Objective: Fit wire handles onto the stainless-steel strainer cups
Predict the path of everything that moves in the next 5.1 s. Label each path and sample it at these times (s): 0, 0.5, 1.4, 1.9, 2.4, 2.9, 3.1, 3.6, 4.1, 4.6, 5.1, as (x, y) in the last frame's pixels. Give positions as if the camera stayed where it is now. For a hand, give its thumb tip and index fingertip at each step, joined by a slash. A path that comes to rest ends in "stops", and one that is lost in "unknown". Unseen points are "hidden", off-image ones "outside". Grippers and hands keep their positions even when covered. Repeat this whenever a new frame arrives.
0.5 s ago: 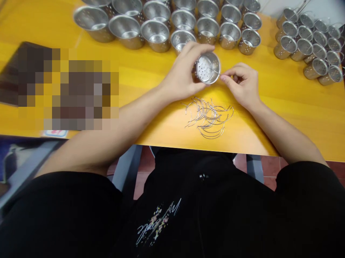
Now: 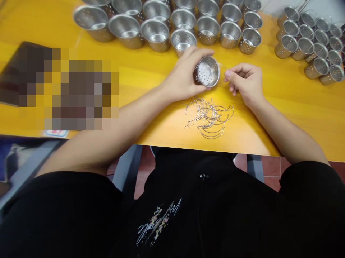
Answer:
perforated steel strainer cup: (207, 72) (209, 72) (209, 76) (213, 72) (216, 66) (214, 67) (215, 67) (214, 68) (211, 71) (208, 75) (211, 75)
curved wire handle: (222, 67) (221, 71) (217, 72) (220, 69) (220, 59) (218, 63) (218, 64) (217, 63) (215, 66) (214, 71) (217, 72)
left hand: (210, 98)/(213, 54) (210, 94)/(214, 55) (212, 96)/(216, 61) (215, 97)/(215, 58) (216, 73)/(206, 61) (214, 78)/(210, 79) (214, 75)/(208, 73) (213, 83)/(213, 58) (212, 74)/(211, 61) (214, 75)/(209, 62) (217, 95)/(215, 63)
right hand: (220, 70)/(225, 77) (215, 70)/(224, 80) (215, 73)/(221, 78) (217, 79)/(220, 79) (217, 75)/(222, 77) (214, 75)/(219, 75) (214, 75)/(219, 75) (214, 78)/(221, 79) (215, 79)/(221, 81) (216, 79)/(220, 82) (218, 80)/(220, 81)

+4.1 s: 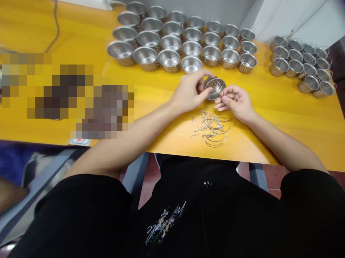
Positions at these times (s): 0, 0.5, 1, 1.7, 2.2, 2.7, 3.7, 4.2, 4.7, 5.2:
curved wire handle: (218, 85) (217, 88) (220, 89) (220, 88) (221, 90) stops
left hand: (215, 91)/(214, 80) (218, 92)/(213, 81) (220, 108)/(218, 82) (213, 105)/(217, 79) (216, 106)/(216, 82) (215, 107)/(214, 83) (218, 106)/(213, 83) (218, 106)/(212, 84) (217, 106)/(212, 83) (215, 102)/(215, 83)

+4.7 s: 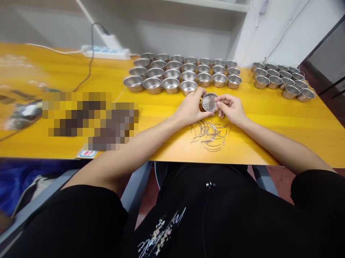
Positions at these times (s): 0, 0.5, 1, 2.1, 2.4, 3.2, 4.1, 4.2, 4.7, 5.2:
left hand: (213, 115)/(206, 97) (211, 113)/(208, 96) (211, 113)/(209, 96) (212, 112)/(210, 97) (213, 112)/(210, 98) (211, 114)/(209, 96) (210, 113)/(210, 96) (209, 113)/(210, 96) (209, 114)/(210, 98) (209, 114)/(214, 96)
right hand: (213, 103)/(215, 102) (213, 102)/(216, 101) (212, 100)/(215, 102) (209, 101)/(214, 104) (210, 103)/(214, 105) (210, 103)/(212, 104) (213, 99)/(216, 104) (214, 99)/(217, 105) (219, 98)/(219, 111) (219, 101)/(219, 111)

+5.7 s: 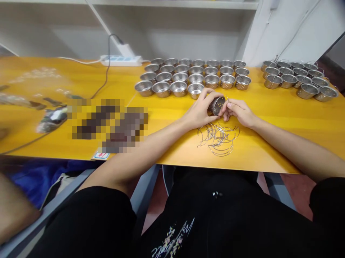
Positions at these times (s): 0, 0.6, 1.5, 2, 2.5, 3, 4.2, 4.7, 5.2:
curved wire handle: (227, 100) (228, 98) (227, 97) (229, 96) (229, 96) (228, 96) (227, 106) stops
left hand: (216, 116)/(222, 97) (224, 118)/(222, 95) (220, 118)/(222, 95) (223, 117)/(220, 95) (222, 117)/(221, 94) (221, 116)/(221, 94) (223, 120)/(226, 100) (223, 124)/(227, 100) (220, 123)/(225, 100)
right hand: (223, 102)/(224, 112) (224, 92)/(225, 108) (222, 94)/(223, 103) (223, 96)/(224, 105) (221, 95)/(224, 105) (225, 99)/(224, 107) (222, 107)/(231, 118) (223, 104)/(230, 119) (219, 103)/(230, 120)

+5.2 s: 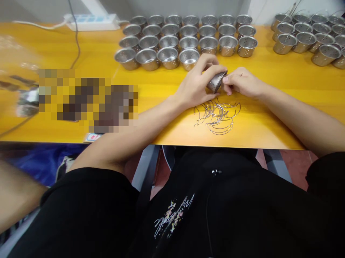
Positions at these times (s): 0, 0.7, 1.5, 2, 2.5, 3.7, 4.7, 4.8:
curved wire handle: (224, 78) (225, 75) (219, 73) stops
left hand: (219, 100)/(224, 71) (221, 95)/(225, 68) (222, 95)/(218, 60) (218, 79)/(214, 68) (210, 75)/(207, 75) (212, 76)/(210, 73) (216, 77)/(211, 75) (215, 78)/(212, 76)
right hand: (217, 71)/(229, 95) (222, 74)/(227, 89) (215, 77)/(221, 73) (215, 78)/(221, 73) (215, 76)/(222, 77) (212, 77)/(220, 77) (213, 80)/(220, 77) (213, 80)/(220, 76)

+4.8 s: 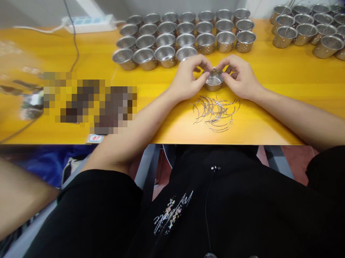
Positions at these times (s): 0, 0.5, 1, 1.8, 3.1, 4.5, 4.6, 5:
perforated steel strainer cup: (215, 79) (214, 79) (214, 79) (214, 79) (214, 79) (215, 77) (214, 77) (214, 86)
curved wire handle: (215, 71) (214, 74) (214, 71) (214, 72) (214, 72) (216, 69) (215, 70) (215, 79)
left hand: (213, 75)/(210, 73) (214, 76)/(212, 77) (211, 76)/(212, 72) (213, 77)/(213, 69) stops

